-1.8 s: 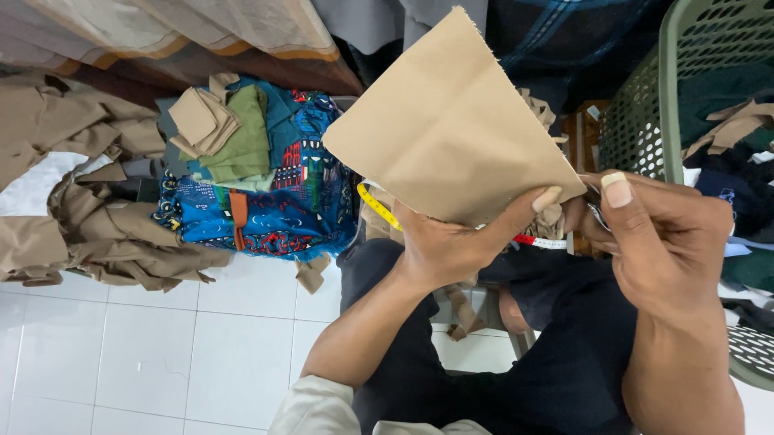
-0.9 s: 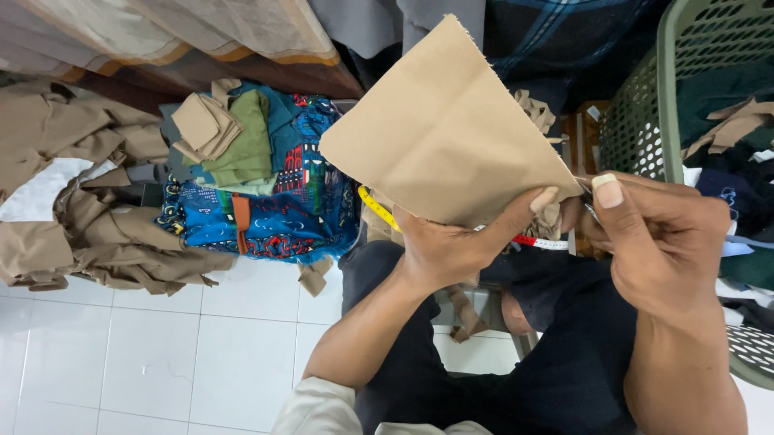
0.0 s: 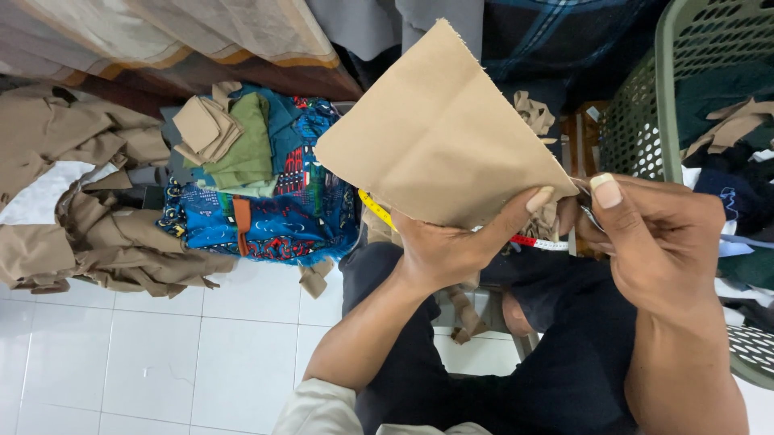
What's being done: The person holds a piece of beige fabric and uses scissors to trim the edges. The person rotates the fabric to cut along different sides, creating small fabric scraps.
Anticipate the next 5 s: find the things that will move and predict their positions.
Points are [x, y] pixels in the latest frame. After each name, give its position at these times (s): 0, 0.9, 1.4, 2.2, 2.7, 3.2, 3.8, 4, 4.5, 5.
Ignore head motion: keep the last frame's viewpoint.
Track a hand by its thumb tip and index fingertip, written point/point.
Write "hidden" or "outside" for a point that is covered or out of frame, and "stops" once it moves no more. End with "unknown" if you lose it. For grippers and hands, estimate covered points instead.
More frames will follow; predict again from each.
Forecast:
beige fabric piece: [441, 137] [437, 140] [441, 141] [441, 142] [442, 144] [445, 146] [452, 147] stops
left hand: [540, 202]/[493, 180] [537, 192]/[491, 161] [539, 194]/[500, 159] [542, 196]/[506, 168] [543, 196]/[506, 169] [550, 199]/[513, 184] [555, 204]/[519, 189] stops
right hand: [601, 184]/[583, 232] [599, 180]/[569, 229] [600, 179]/[576, 235] [599, 179]/[573, 231] [596, 178]/[579, 235] [600, 182]/[572, 229] [602, 173]/[579, 233] [602, 176]/[576, 228] [604, 176]/[604, 249] [605, 179]/[594, 244]

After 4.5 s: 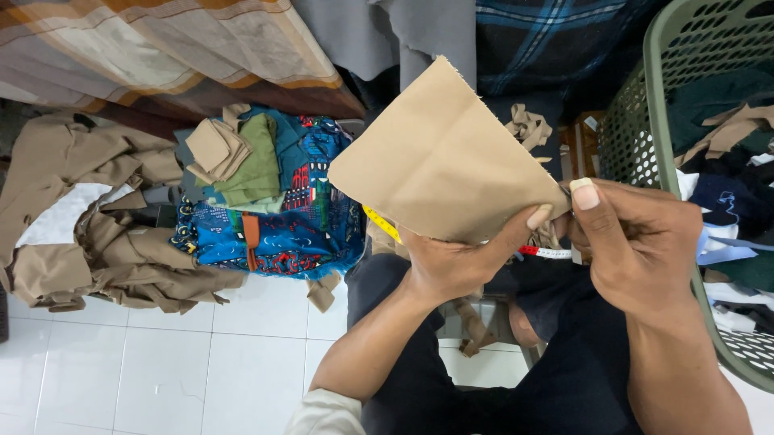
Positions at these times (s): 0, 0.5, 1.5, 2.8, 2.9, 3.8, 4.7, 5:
left hand: [541, 211]/[508, 200] [540, 213]/[510, 197] [542, 213]/[518, 197] [541, 216]/[516, 192] [542, 216]/[517, 192] [539, 215]/[515, 192] [544, 219]/[522, 196] [544, 218]/[524, 188]
right hand: [583, 183]/[590, 252] [584, 186]/[580, 247] [583, 183]/[569, 237] [583, 183]/[572, 240] [583, 184]/[566, 236] [581, 181]/[563, 233] [579, 183]/[565, 232] [582, 182]/[599, 254]

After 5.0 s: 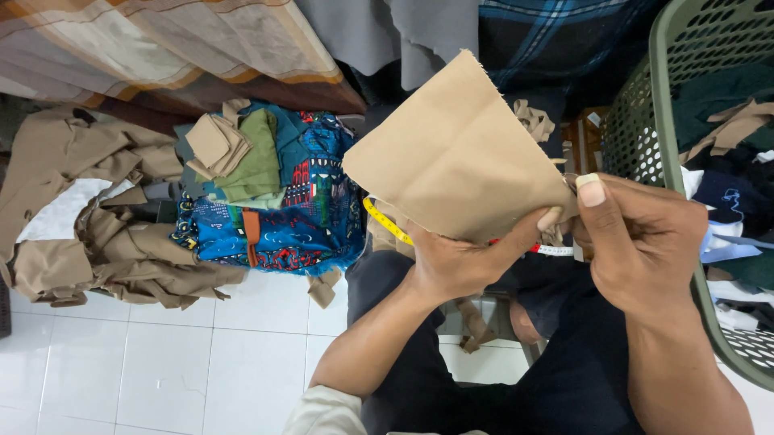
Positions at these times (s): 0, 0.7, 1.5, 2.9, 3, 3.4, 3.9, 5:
right hand: [587, 179]/[603, 253] [589, 174]/[594, 247] [588, 175]/[582, 243] [578, 176]/[591, 242] [585, 174]/[593, 244] [586, 178]/[594, 244] [587, 178]/[599, 246] [587, 178]/[603, 245]

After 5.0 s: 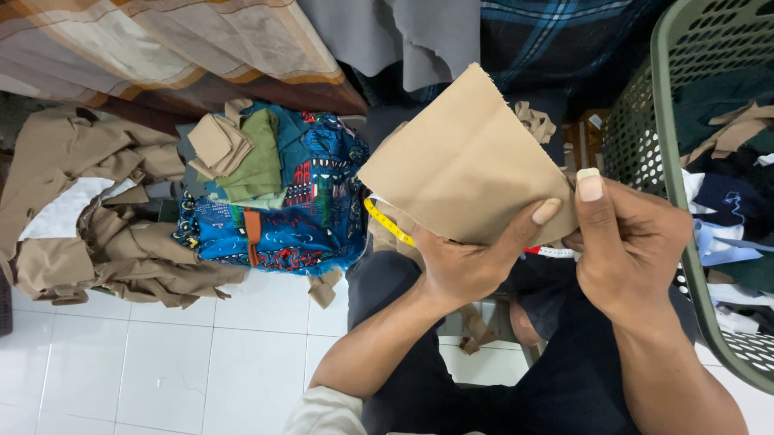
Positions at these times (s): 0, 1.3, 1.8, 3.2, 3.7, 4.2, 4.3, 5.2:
beige fabric piece: [469, 167] [455, 157] [449, 155] [469, 167] [470, 168] [470, 168] [471, 169] [454, 156]
small dark thread snips: [573, 188] [590, 209] [641, 188] [561, 186] [561, 187] [566, 194] [567, 195] [577, 208]
left hand: [547, 207]/[521, 184] [528, 194]/[494, 167] [503, 181]/[473, 150] [528, 195]/[496, 160] [532, 194]/[500, 162] [533, 195]/[502, 164] [534, 196]/[500, 166] [517, 193]/[479, 167]
right hand: [588, 180]/[604, 247] [550, 191]/[550, 200] [569, 163]/[594, 143] [573, 179]/[578, 238] [575, 178]/[569, 233] [573, 174]/[594, 248] [576, 175]/[597, 246] [601, 180]/[551, 200]

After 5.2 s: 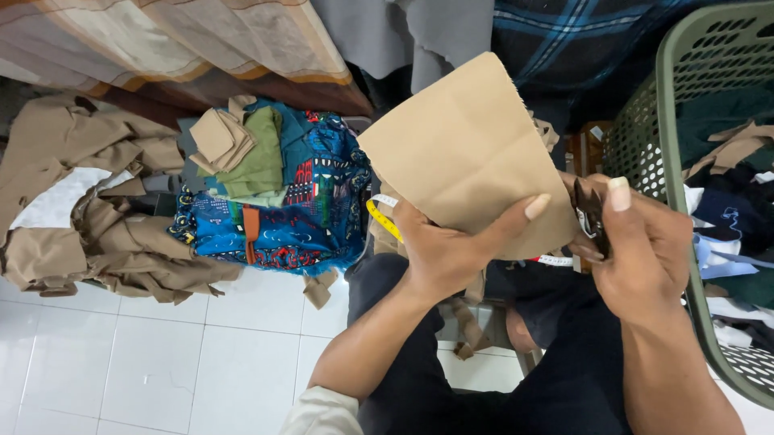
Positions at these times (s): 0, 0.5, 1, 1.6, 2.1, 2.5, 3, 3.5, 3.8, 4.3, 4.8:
beige fabric piece: [472, 160] [478, 171] [478, 175] [484, 180] [485, 182] stops
small dark thread snips: [590, 216] [595, 203] [599, 211] [574, 196] hidden hidden hidden [579, 197] [575, 197] hidden hidden
right hand: [616, 189]/[563, 207] [597, 203]/[565, 205] [611, 205]/[587, 180] [583, 188]/[568, 230] [583, 183]/[596, 251] [582, 185]/[585, 255] [584, 185]/[599, 254] [593, 189]/[608, 258] [588, 187]/[604, 256] [586, 184]/[594, 256] [588, 184]/[601, 258]

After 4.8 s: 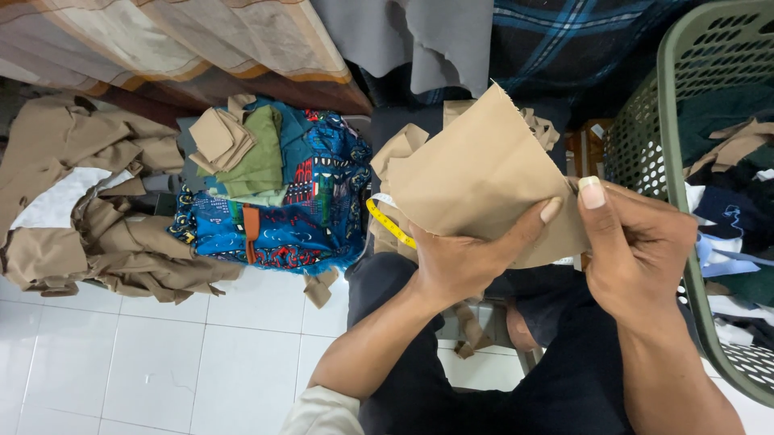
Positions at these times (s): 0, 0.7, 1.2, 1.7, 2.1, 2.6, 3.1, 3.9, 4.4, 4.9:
beige fabric piece: [489, 184] [492, 188] [482, 184] [471, 178] [488, 184] [491, 186] [493, 188] stops
small dark thread snips: hidden hidden [592, 210] [596, 214] [578, 196] stops
left hand: [547, 202]/[509, 173] [554, 206]/[522, 181] [541, 200]/[513, 175] [506, 183]/[480, 158] [532, 197]/[501, 168] [536, 199]/[511, 169] [539, 199]/[517, 174] [538, 201]/[515, 170] [543, 203]/[513, 173] [544, 202]/[517, 175]
right hand: [589, 182]/[602, 257] [591, 184]/[615, 256] [571, 199]/[570, 194] [567, 203]/[563, 200] [598, 190]/[600, 252] [593, 188]/[620, 256] [592, 188]/[622, 256] [596, 182]/[625, 252] [593, 185]/[621, 258] [591, 185]/[616, 257]

